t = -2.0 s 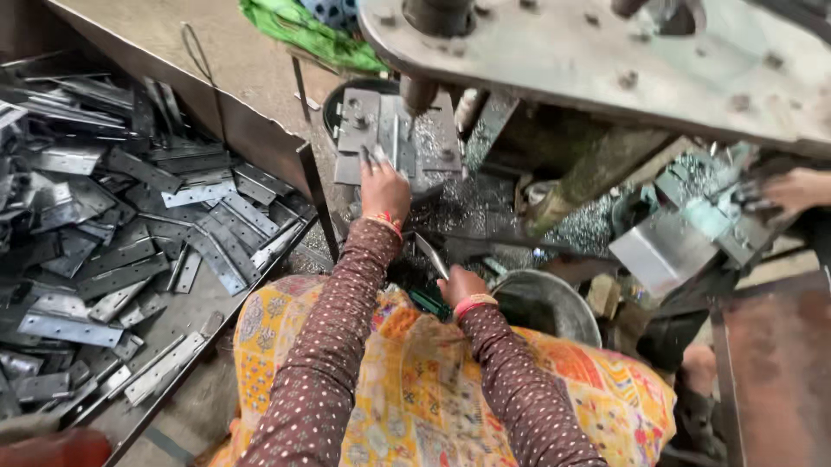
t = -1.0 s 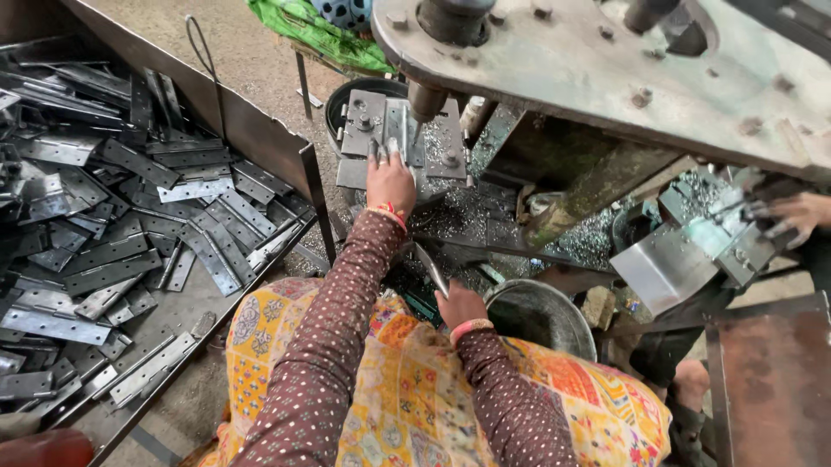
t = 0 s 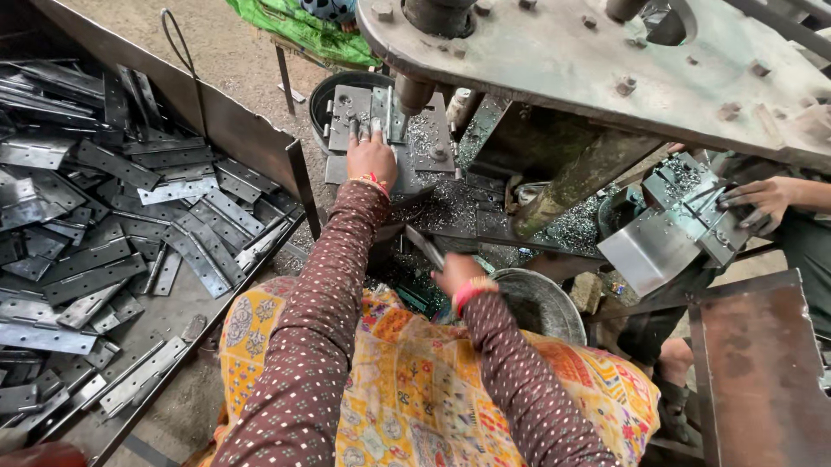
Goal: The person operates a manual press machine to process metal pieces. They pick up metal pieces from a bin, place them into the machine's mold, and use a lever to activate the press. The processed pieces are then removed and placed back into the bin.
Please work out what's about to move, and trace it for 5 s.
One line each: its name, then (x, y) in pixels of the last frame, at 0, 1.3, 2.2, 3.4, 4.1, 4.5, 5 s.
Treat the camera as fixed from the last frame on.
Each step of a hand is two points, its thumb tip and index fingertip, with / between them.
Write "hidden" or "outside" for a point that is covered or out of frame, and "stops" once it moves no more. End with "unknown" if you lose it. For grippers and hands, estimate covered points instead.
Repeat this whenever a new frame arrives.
steel lever handle: (425, 246) (439, 237) (431, 259) (426, 264) (439, 256) stops
steel hinge leaf: (387, 114) (386, 161) (396, 145) (388, 129) (400, 111) stops
steel hinge leaf: (201, 262) (201, 262) (201, 262) (201, 262) (201, 262) (200, 247) (241, 186)
left hand: (385, 153)/(381, 155) (393, 179)/(393, 156) (402, 194)/(392, 180) (393, 180)/(390, 180) (397, 168)/(395, 162) (216, 255)/(195, 255) (259, 192)/(231, 163)
right hand: (433, 276)/(448, 274) (454, 215)/(473, 214) (433, 281)/(450, 280) (430, 285)/(446, 286) (441, 280)/(459, 281) (446, 274)/(469, 271) (444, 276)/(464, 273)

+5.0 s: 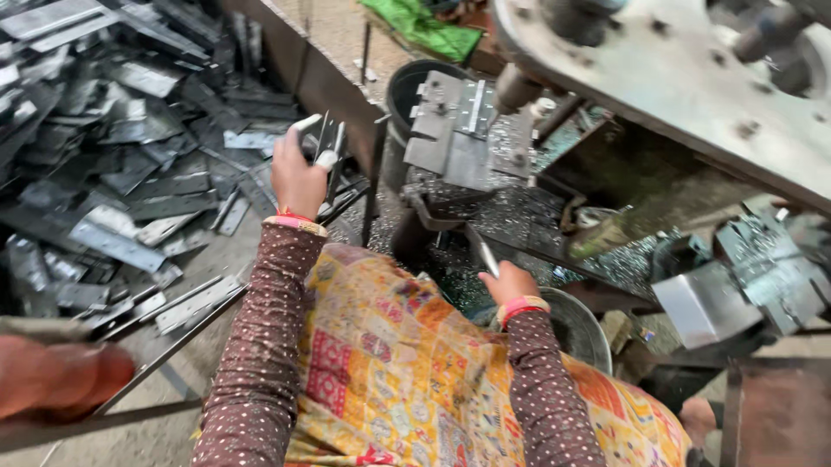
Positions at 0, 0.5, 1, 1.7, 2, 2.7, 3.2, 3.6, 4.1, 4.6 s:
steel lever handle: (483, 250) (479, 246) (471, 261) (471, 257) (472, 246) (471, 262) (492, 236) (493, 239) (495, 241) (469, 269)
steel hinge leaf: (327, 145) (472, 166) (475, 148) (471, 130) (468, 121) (474, 105) (475, 173) (484, 164) (464, 167) (470, 155)
left hand: (331, 156)/(312, 123) (471, 195)/(453, 173) (461, 184)/(456, 175) (454, 177)/(451, 170) (459, 161)/(455, 160) (461, 144)/(455, 143) (469, 220)/(463, 208) (485, 170)/(474, 163) (464, 184)/(440, 155) (459, 182)/(456, 170)
right hand: (481, 275)/(500, 276) (479, 273)/(498, 272) (472, 290)/(488, 296) (471, 280)/(487, 283) (474, 274)/(492, 277) (471, 284)/(485, 288) (509, 224)/(524, 233) (515, 225)/(529, 235) (511, 227)/(524, 239) (467, 289)/(483, 291)

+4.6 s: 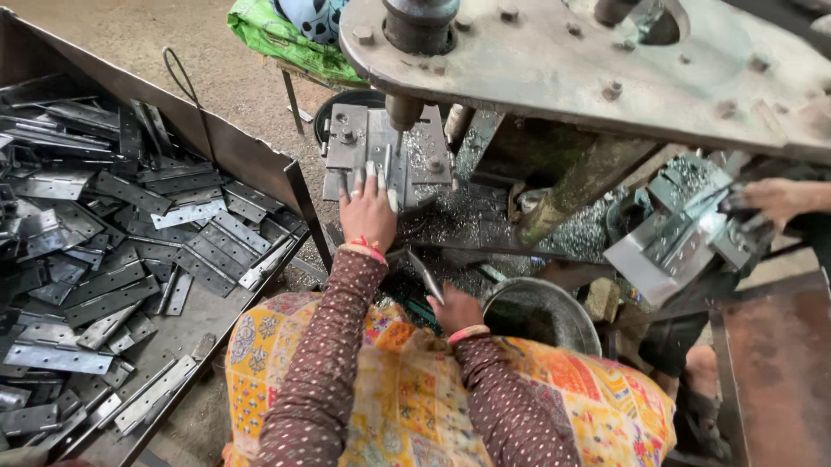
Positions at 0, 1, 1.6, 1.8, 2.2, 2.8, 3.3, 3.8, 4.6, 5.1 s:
steel lever handle: (425, 276) (425, 245) (425, 250) (432, 269) (438, 250) (443, 251) (435, 252) (432, 267) (433, 257) (432, 271)
steel hinge leaf: (386, 169) (384, 136) (381, 123) (386, 124) (389, 120) (389, 120) (389, 120) (389, 120) (389, 120) hidden
steel hinge leaf: (205, 270) (205, 270) (205, 270) (205, 270) (205, 270) (202, 237) (388, 179) (396, 162) (391, 155) (391, 149)
left hand: (385, 197)/(381, 186) (388, 175)/(384, 174) (382, 166)/(378, 165) (390, 167)/(386, 169) (259, 206)/(250, 197) (211, 232)/(168, 234) (397, 194)/(368, 171) (398, 184)/(389, 174) (399, 190)/(391, 189) (396, 183)/(388, 181)
right hand: (427, 296)/(444, 294) (433, 271)/(449, 264) (433, 278)/(448, 271) (438, 292)/(453, 292) (447, 277)/(468, 269) (452, 279)/(473, 273) (445, 282)/(463, 272) (441, 294)/(458, 293) (440, 286)/(457, 279) (439, 293)/(456, 293)

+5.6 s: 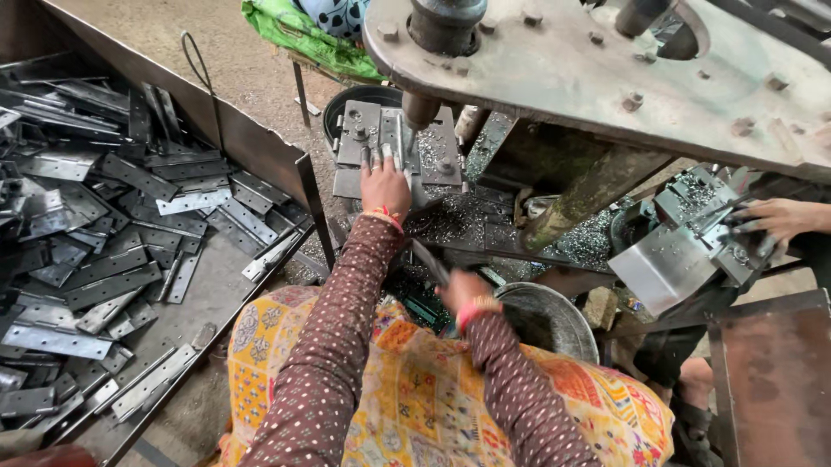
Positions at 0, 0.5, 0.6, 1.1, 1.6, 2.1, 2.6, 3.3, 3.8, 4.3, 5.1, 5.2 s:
steel lever handle: (431, 263) (432, 254) (430, 268) (435, 247) (442, 251) (439, 250) (434, 266) (432, 272) (430, 271) (432, 275) (456, 260) (459, 260)
steel hinge leaf: (396, 140) (397, 133) (398, 124) (398, 174) (409, 172) (387, 190) (397, 157) (397, 158) (396, 140) (392, 124) (407, 125) (407, 125)
dark steel hinge leaf: (114, 284) (114, 284) (114, 284) (114, 284) (114, 284) (114, 284) (114, 284) (114, 284) (114, 284) (114, 284) (114, 284) (131, 289)
left hand: (402, 177)/(396, 176) (397, 169)/(392, 175) (398, 162)/(392, 168) (405, 221)/(400, 214) (418, 180)/(414, 172) (409, 210)/(390, 193) (400, 202)/(394, 191) (395, 196)/(391, 187) (397, 184)/(394, 180) (396, 169)/(395, 165) (125, 299)/(90, 281) (131, 308)/(107, 290)
right hand: (438, 291)/(453, 290) (440, 282)/(456, 277) (437, 298)/(451, 294) (448, 236)/(469, 236) (461, 235)/(480, 234) (451, 235)/(469, 238) (440, 292)/(452, 280) (438, 293)/(454, 288) (434, 298)/(450, 297) (439, 299)/(457, 302) (461, 288)/(483, 288) (463, 288)/(487, 290)

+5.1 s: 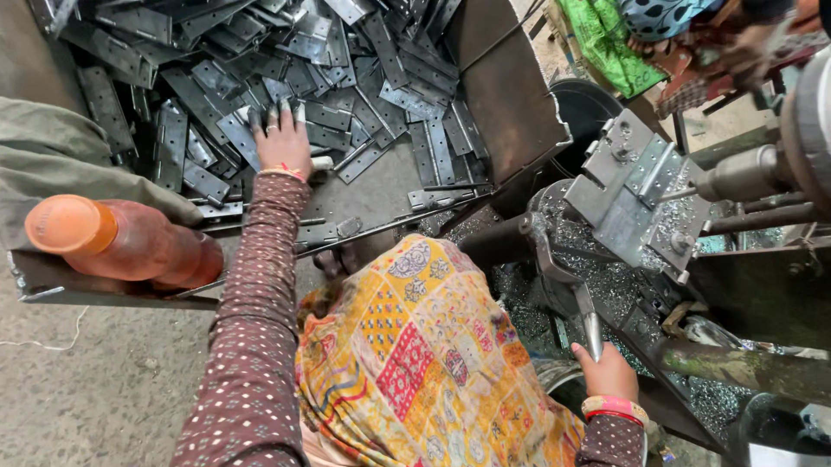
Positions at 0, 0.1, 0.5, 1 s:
dark steel hinge leaf: (322, 136) (326, 139) (346, 164) (347, 166)
left hand: (309, 140)/(298, 106) (307, 151)/(302, 123) (326, 180)/(328, 163) (329, 156)/(325, 139)

